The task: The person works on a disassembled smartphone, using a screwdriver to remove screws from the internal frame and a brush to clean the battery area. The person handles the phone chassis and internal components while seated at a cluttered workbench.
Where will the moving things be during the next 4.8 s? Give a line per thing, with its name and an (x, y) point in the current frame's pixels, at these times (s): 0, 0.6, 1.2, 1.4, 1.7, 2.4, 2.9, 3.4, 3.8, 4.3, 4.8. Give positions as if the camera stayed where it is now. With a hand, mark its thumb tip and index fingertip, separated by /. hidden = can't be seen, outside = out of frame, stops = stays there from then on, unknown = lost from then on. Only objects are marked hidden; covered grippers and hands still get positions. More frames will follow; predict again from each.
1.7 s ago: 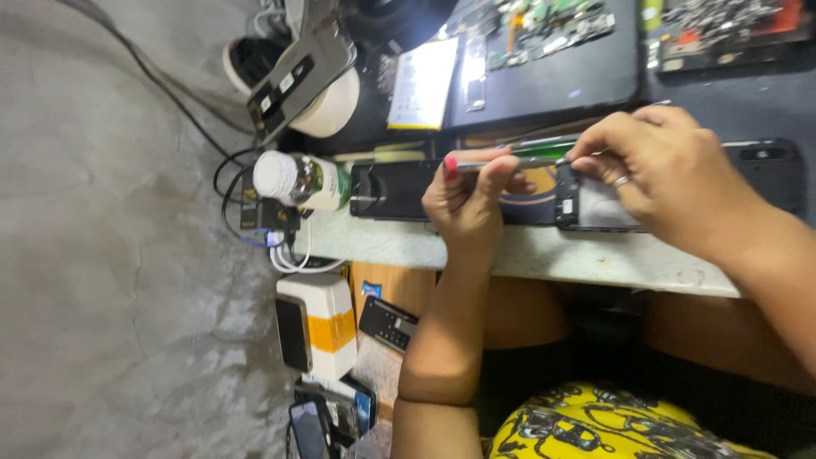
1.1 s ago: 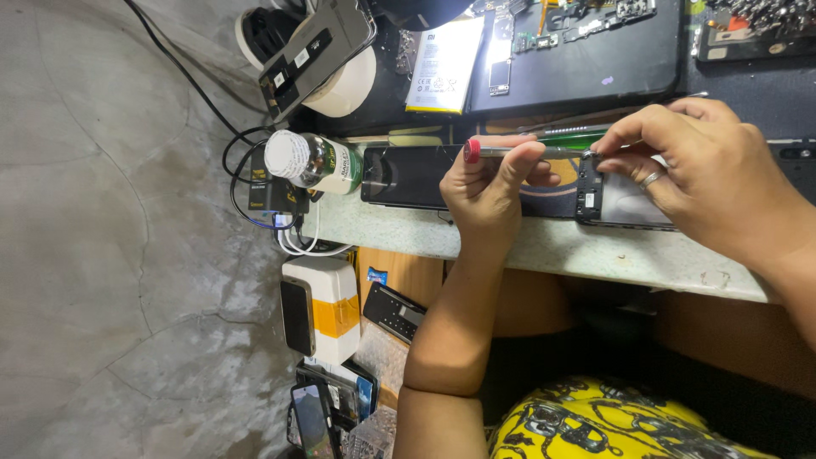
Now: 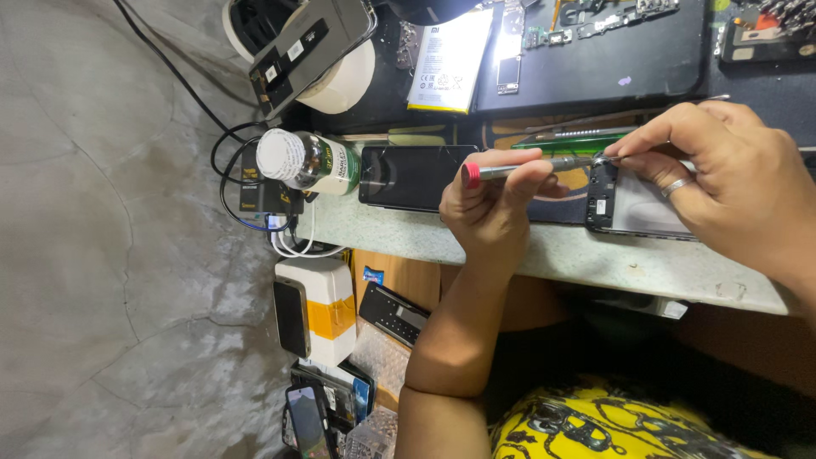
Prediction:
silver precision screwdriver with red cap: (525, 168) (528, 173) (532, 164) (528, 156) (533, 156) (527, 169) (562, 181) (578, 185) (598, 199) (600, 185) hidden
left hand: (532, 171)/(533, 162) (535, 173)/(535, 165) (560, 172)/(532, 138) (551, 166)/(480, 119) (557, 167)/(486, 135) (557, 176)/(478, 134) (590, 183)/(547, 151) (601, 184)/(564, 155) (613, 194)/(602, 166) (605, 186)/(597, 158) (617, 192)/(593, 174)
right hand: (631, 156)/(633, 148) (631, 156)/(635, 146) (632, 161)/(630, 148) (632, 164)/(630, 151) (625, 162)/(632, 149) (618, 188)/(628, 159) (615, 205)/(615, 165) (618, 204)/(616, 171) (629, 209)/(609, 190) (619, 221)/(619, 190) (615, 216)/(627, 185)

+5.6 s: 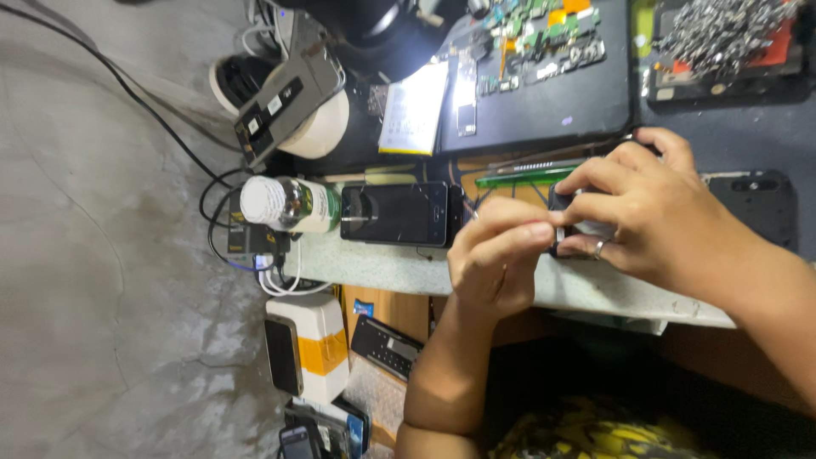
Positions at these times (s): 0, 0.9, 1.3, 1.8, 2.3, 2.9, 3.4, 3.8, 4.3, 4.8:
silver precision screwdriver with red cap: hidden hidden hidden (476, 205) (489, 212) (495, 216) (498, 214) (502, 214) (503, 220) (491, 223)
thin metal pin with looped end: hidden hidden hidden (540, 209) (553, 210) (559, 213) stops
left hand: (562, 230)/(541, 222) (586, 231)/(565, 220) (561, 227)/(552, 222) (492, 211)/(419, 189) (509, 221)/(436, 199) (519, 228)/(444, 204) (520, 224)/(444, 204) (523, 225)/(453, 209) (524, 230)/(450, 218) (516, 231)/(435, 224)
right hand: (571, 250)/(574, 218) (583, 238)/(583, 218) (574, 245)/(578, 222) (564, 228)/(563, 189) (573, 219)/(570, 204) (576, 209)/(576, 195) (575, 217)/(580, 209) (579, 224)/(580, 210) (583, 226)/(586, 207) (583, 219)/(583, 202)

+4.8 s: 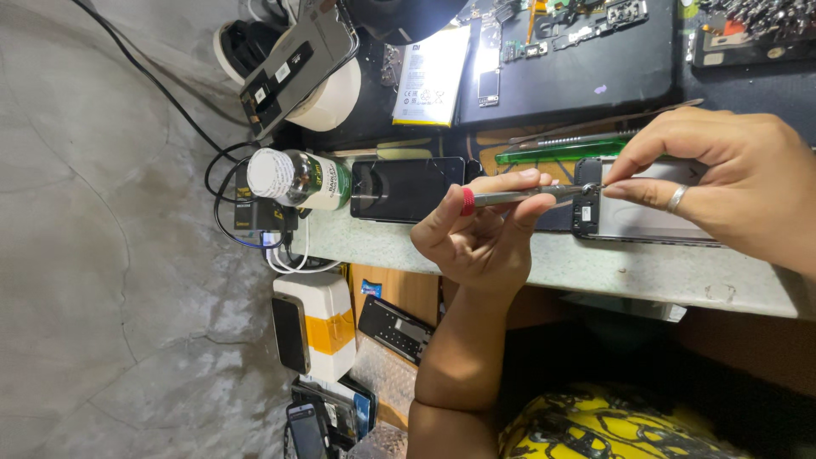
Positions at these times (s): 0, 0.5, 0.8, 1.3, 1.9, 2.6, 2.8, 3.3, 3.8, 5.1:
silver precision screwdriver with red cap: (520, 195) (513, 193) (507, 192) (507, 192) (513, 200) (528, 210) (530, 210) (535, 210) (546, 213) (566, 190)
left hand: (545, 205)/(460, 195) (533, 203)/(443, 189) (529, 201)/(440, 187) (530, 201)/(440, 188) (538, 207)/(441, 200) (551, 214)/(461, 217) (559, 214)/(466, 218) (566, 211)/(477, 212) (582, 212)/(505, 210) (604, 189)/(571, 181)

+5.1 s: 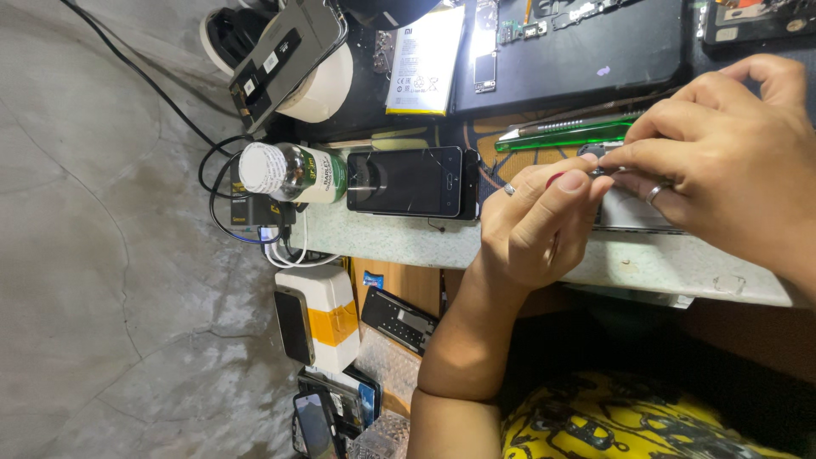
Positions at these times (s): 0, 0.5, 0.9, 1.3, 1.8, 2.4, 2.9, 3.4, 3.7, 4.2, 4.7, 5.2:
silver precision screwdriver with red cap: (566, 180) (573, 168) (580, 150) hidden hidden hidden hidden (533, 144) (528, 143) (532, 148) (528, 142) (510, 157)
left hand: (606, 178)/(571, 170) (610, 174)/(583, 160) (597, 163)/(590, 144) (613, 157)/(609, 117) (613, 156)/(619, 122) (617, 162)/(611, 135) (626, 173)/(626, 140) (561, 152)/(502, 110) (553, 150)/(482, 114) (557, 151)/(481, 117) (551, 145)/(471, 117) (527, 161)/(433, 141)
right hand: (622, 175)/(618, 156) (617, 195)/(621, 158) (615, 195)/(628, 160) (621, 192)/(628, 158) (621, 195)/(628, 156) (615, 198)/(630, 159) (621, 195)/(628, 154) (620, 195)/(632, 156) (618, 175)/(623, 139) (612, 176)/(621, 147) (629, 170)/(633, 151) (632, 167)/(633, 145)

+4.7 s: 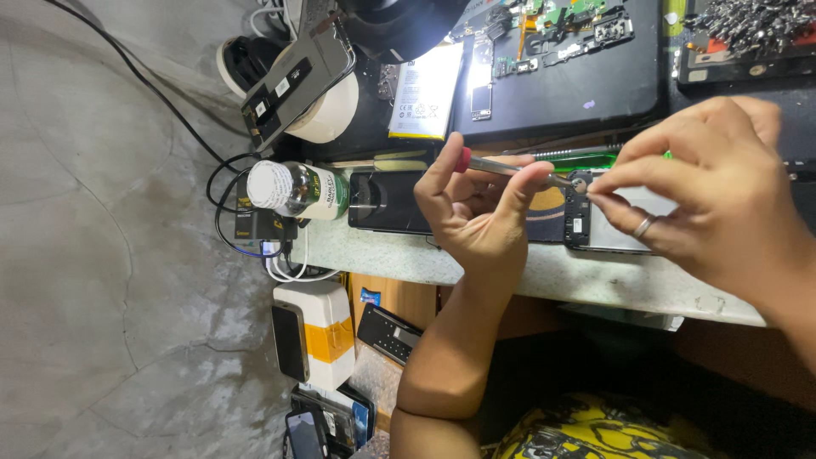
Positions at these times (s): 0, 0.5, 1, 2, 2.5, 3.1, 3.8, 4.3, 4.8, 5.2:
silver precision screwdriver with red cap: (513, 171) (495, 185) (492, 190) (489, 182) (484, 189) (491, 200) (494, 203) (505, 207) (517, 178) (542, 167)
left hand: (534, 175)/(461, 147) (511, 189)/(425, 168) (508, 195)/(421, 175) (499, 182)/(424, 164) (499, 191)/(417, 170) (505, 200)/(416, 191) (516, 207)/(419, 200) (535, 218)/(428, 210) (540, 185)/(470, 158) (557, 172)/(518, 148)
right hand: (605, 199)/(607, 182) (607, 196)/(608, 177) (611, 195)/(605, 181) (604, 207)/(593, 179) (606, 203)/(604, 188) (611, 195)/(615, 178) (607, 195)/(614, 177) (611, 189)/(618, 173) (614, 181)/(611, 164) (604, 201)/(593, 182)

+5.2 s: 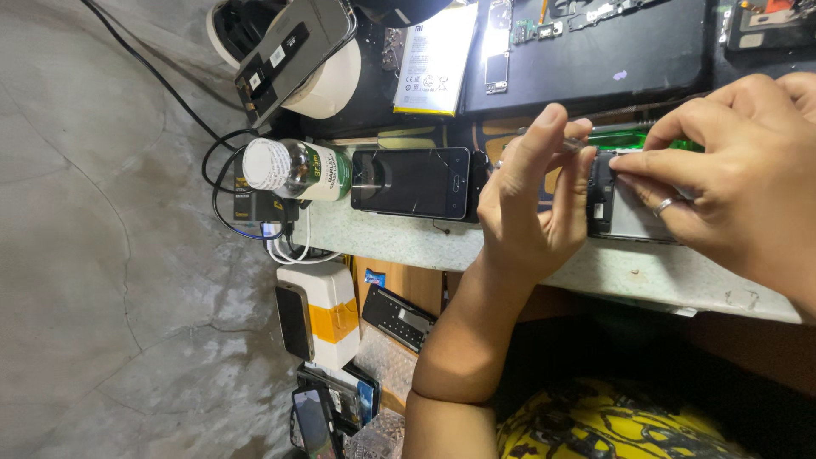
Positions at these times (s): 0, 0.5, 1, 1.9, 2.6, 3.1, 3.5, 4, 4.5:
silver precision screwdriver with red cap: (570, 142) (576, 141) hidden hidden hidden hidden hidden (531, 144) (541, 147)
left hand: (586, 147)/(545, 119) (594, 143)/(560, 107) (609, 139)/(594, 98) (606, 135)/(610, 98) (610, 140)/(613, 110) (603, 136)/(590, 94) (600, 144)/(577, 108) (558, 147)/(477, 119) (570, 148)/(493, 116)
right hand: (633, 179)/(622, 158) (635, 182)/(624, 160) (634, 181)/(621, 163) (640, 182)/(623, 168) (638, 181)/(623, 164) (631, 185)/(620, 165) (631, 184)/(624, 165) (635, 170)/(638, 153) (629, 181)/(632, 160)

